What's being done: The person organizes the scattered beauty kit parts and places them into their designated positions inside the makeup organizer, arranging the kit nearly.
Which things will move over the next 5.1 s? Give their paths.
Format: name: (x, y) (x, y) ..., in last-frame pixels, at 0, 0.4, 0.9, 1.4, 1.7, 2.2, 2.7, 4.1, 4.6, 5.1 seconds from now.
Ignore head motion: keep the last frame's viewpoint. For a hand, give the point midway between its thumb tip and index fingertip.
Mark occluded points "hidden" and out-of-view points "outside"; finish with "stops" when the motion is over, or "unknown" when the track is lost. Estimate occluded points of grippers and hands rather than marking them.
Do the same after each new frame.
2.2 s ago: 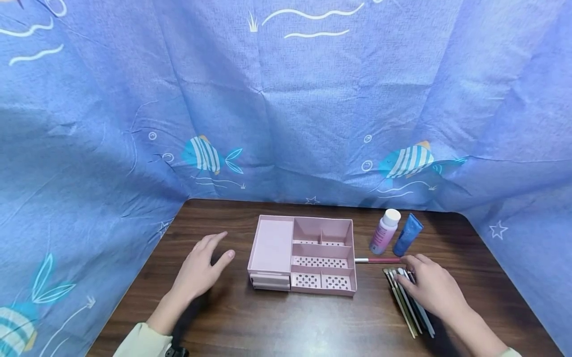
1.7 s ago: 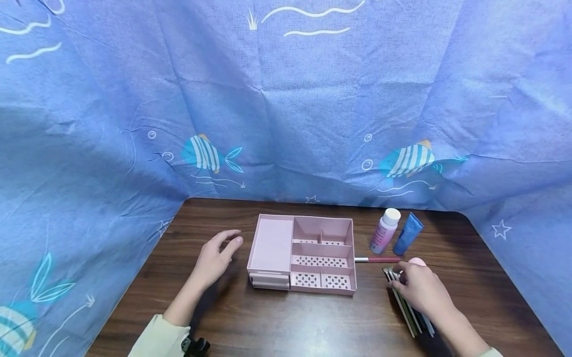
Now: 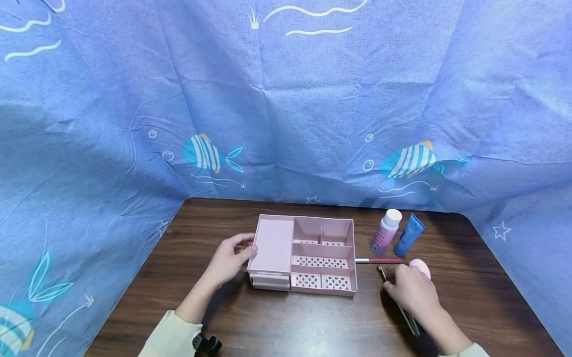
slim beige makeup brush: (396, 299) (395, 296) (389, 282) (376, 265) (365, 260) (338, 248) (317, 241) (289, 242) stops
right hand: (390, 287) (388, 281) (382, 265) (372, 248) (360, 243) (335, 232) (314, 225) (289, 228) stops

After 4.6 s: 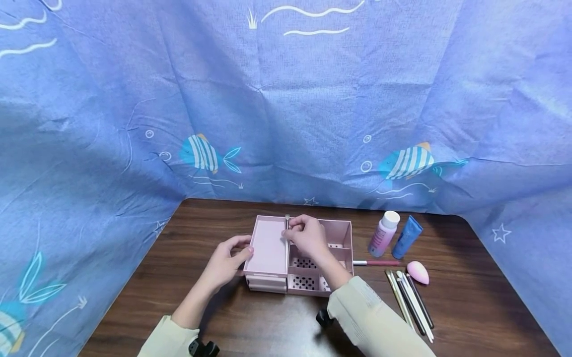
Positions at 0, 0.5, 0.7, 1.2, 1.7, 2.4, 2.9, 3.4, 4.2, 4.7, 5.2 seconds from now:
right hand: (285, 231) (288, 232) (288, 232) (288, 235) (309, 239) (339, 246) (352, 253) (370, 264) (387, 281) (387, 284) (388, 285)

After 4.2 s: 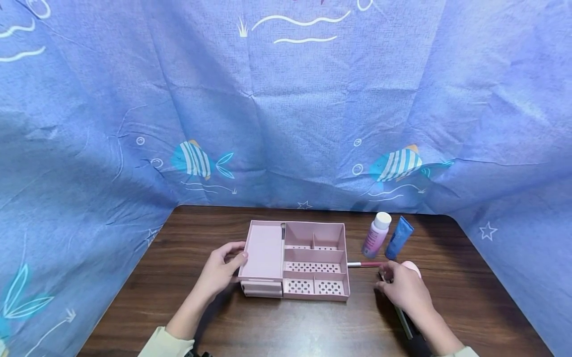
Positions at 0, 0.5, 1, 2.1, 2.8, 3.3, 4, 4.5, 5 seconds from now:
gold makeup brush: (396, 307) (395, 308) (393, 305) (381, 286) (361, 269) (339, 260) (311, 249) (288, 243) (282, 244)
right hand: (381, 281) (381, 285) (382, 286) (374, 264) (357, 246) (337, 237) (310, 228) (289, 224) (281, 223)

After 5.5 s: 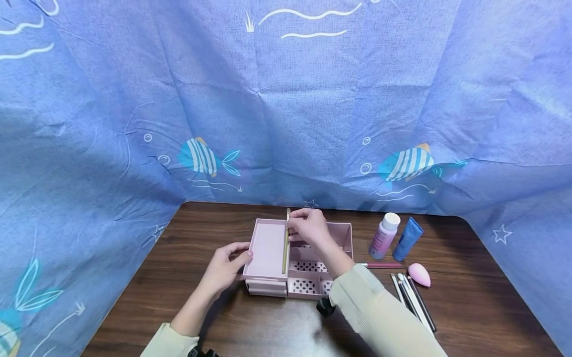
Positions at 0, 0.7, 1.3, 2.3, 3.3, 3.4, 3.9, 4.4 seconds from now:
right hand: (287, 221) (286, 232) (294, 230) (332, 239) (363, 256) (369, 258) (390, 273) (401, 283)

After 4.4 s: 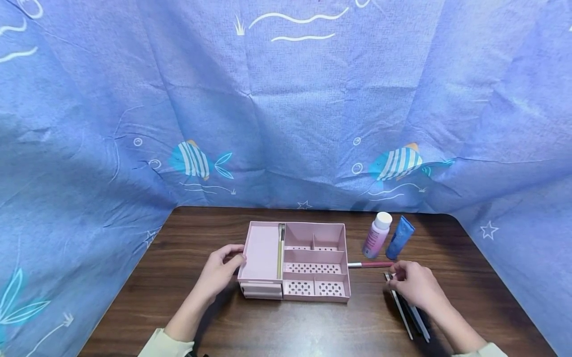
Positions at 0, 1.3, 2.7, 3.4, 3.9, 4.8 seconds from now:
slim white makeup brush: (399, 306) (395, 304) (378, 282) (353, 266) (331, 255) (296, 244)
right hand: (392, 280) (384, 291) (371, 266) (349, 247) (329, 237) (296, 229)

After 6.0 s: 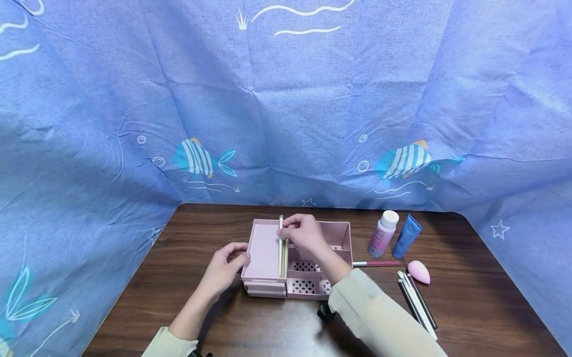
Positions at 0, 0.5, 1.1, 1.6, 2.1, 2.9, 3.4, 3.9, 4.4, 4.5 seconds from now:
right hand: (280, 231) (278, 234) (282, 235) (298, 237) (316, 242) (338, 249) (354, 256) (371, 266) (388, 275) (391, 276)

